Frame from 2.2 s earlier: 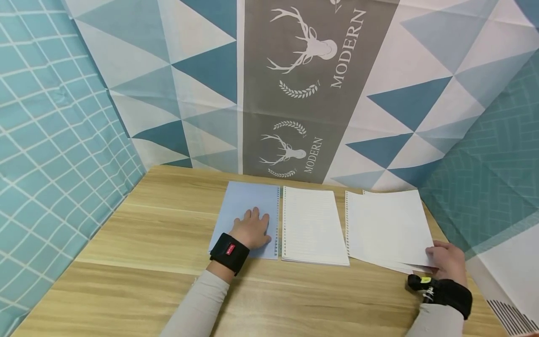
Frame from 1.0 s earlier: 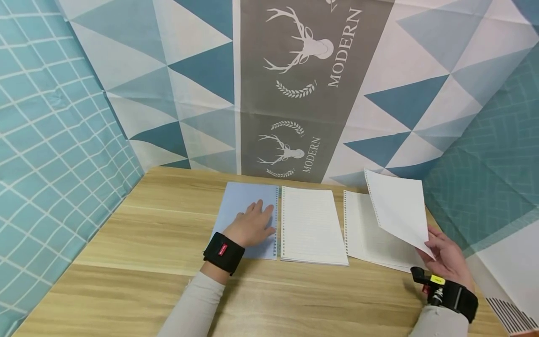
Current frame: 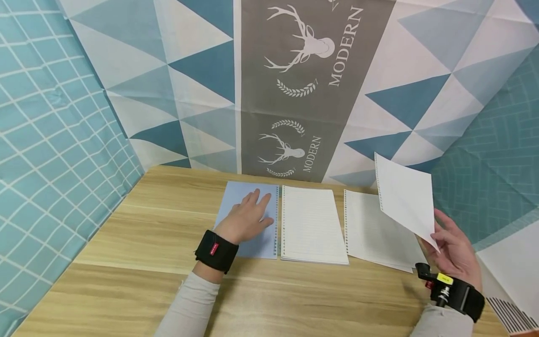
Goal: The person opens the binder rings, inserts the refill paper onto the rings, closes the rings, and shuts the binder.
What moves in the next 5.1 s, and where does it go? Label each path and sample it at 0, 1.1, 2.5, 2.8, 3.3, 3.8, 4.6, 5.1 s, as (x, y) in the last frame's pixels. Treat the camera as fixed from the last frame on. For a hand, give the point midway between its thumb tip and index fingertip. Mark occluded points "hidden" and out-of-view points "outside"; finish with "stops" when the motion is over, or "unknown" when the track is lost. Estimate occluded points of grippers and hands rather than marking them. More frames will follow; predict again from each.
white punched refill sheet: (406, 197) (389, 198) (367, 190) (362, 189) (345, 189) (339, 188) (327, 190) (323, 191)
left hand: (267, 208) (344, 257) (312, 219) (305, 213) (296, 207) (287, 199) unknown
right hand: (431, 222) (415, 217) (392, 205) (387, 202) (371, 200) (365, 199) (352, 201) (348, 201)

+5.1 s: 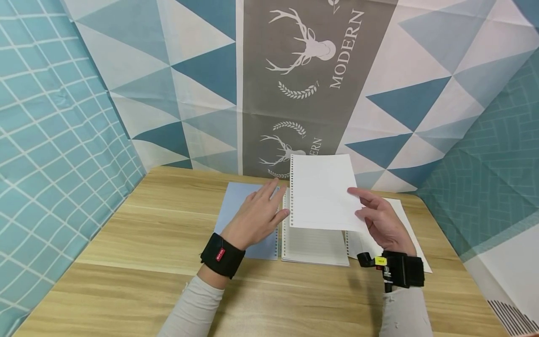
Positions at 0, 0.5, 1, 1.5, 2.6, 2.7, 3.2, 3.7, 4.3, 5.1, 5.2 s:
white punched refill sheet: (323, 192) (322, 193) (320, 194) (321, 195) (320, 200) (320, 202) (322, 208) (322, 210) (318, 214) (316, 219) (316, 219)
left hand: (283, 199) (285, 199) (286, 202) (289, 208) (289, 214) (288, 214) (288, 220) (288, 222) (286, 225) (286, 232) (286, 233)
right hand: (349, 203) (347, 203) (346, 203) (346, 203) (343, 205) (342, 204) (341, 206) (340, 208) (338, 209) stops

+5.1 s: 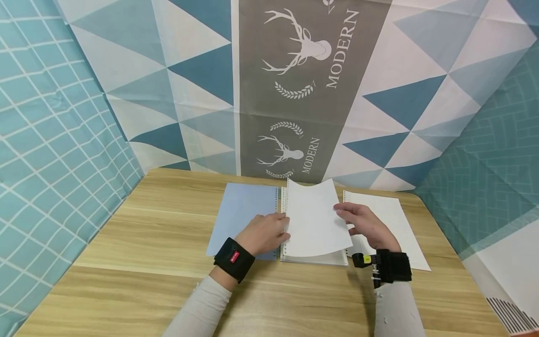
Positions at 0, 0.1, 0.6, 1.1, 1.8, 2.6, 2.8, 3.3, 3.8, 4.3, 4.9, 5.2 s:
left hand: (284, 232) (284, 233) (280, 238) (280, 243) (279, 241) (282, 242) (283, 241) (283, 239) (284, 239) (283, 240) (279, 249) (280, 250)

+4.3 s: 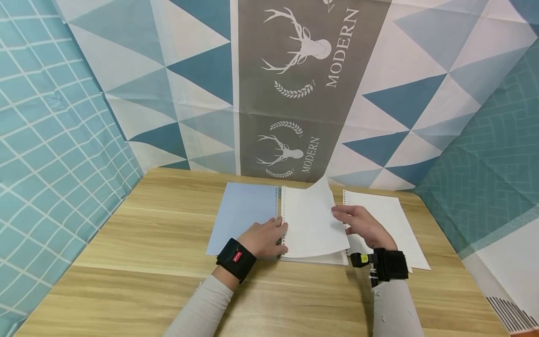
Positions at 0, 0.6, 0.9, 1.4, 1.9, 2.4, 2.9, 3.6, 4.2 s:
left hand: (283, 240) (279, 249) stops

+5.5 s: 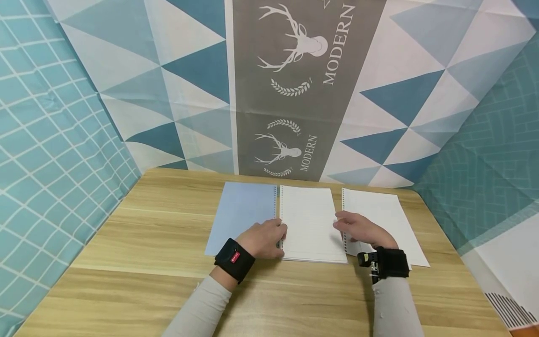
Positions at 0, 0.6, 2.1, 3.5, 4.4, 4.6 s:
left hand: (277, 250) (276, 249) (329, 272) (322, 281) stops
right hand: (331, 223) (352, 220) (422, 241) (417, 253) (429, 235) (432, 232)

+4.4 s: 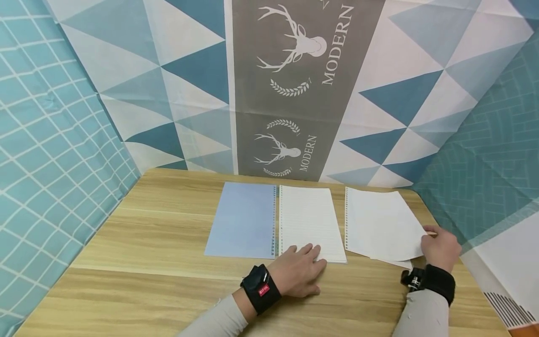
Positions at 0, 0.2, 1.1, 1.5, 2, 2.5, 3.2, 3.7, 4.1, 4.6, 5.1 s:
white punched refill sheet: (383, 225) (384, 225) (392, 233) (391, 234) (382, 235) (377, 235) (370, 234) (366, 234) (371, 230) (389, 223) (391, 222)
right hand: (428, 235) (431, 231) (431, 235) (430, 237) (424, 245) (414, 245) (394, 238) (387, 236) (394, 235) (417, 236) (425, 240)

